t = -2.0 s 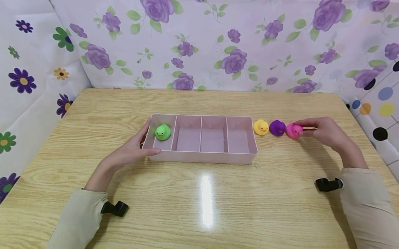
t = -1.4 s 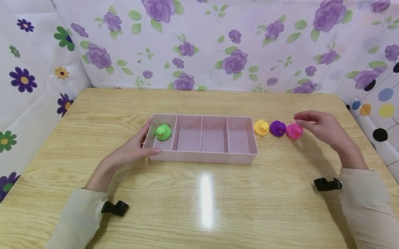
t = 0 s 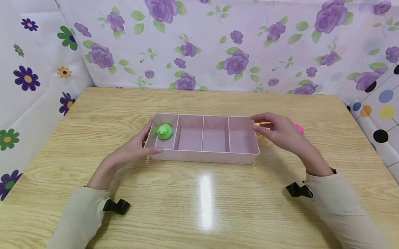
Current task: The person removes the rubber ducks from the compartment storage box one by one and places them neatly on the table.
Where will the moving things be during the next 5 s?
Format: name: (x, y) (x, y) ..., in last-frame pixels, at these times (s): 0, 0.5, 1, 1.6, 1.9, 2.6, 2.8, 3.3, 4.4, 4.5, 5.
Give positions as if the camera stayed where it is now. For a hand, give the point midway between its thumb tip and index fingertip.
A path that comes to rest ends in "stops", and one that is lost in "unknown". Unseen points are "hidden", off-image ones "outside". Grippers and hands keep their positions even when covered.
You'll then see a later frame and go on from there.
right hand: (248, 124) (232, 125) (217, 127) (194, 127) (180, 127) (162, 132) (162, 131) (160, 129) (160, 132) (159, 133) (156, 131)

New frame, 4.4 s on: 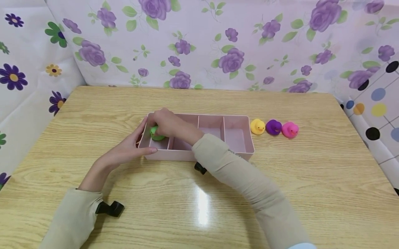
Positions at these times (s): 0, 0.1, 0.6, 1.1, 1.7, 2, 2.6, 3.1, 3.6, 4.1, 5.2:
green rubber duck: (157, 133) (157, 133) (156, 132) (157, 123) (172, 116) (181, 116) (195, 115) (206, 114) (220, 112) (236, 113) (267, 118)
right hand: (154, 132) (153, 132) (150, 131) (152, 121) (167, 114) (176, 114) (191, 112) (203, 110) (218, 110) (234, 110) (265, 116)

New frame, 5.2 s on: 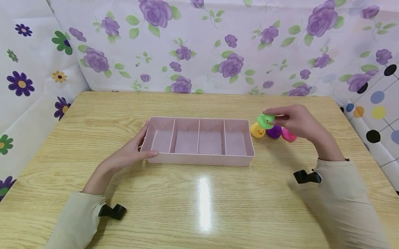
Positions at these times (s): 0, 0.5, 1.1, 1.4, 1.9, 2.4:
green rubber duck: (266, 121) (283, 124) (303, 125) (308, 127) (310, 133) (308, 135)
right hand: (264, 119) (281, 120) (299, 121) (305, 123) (306, 128) (305, 132)

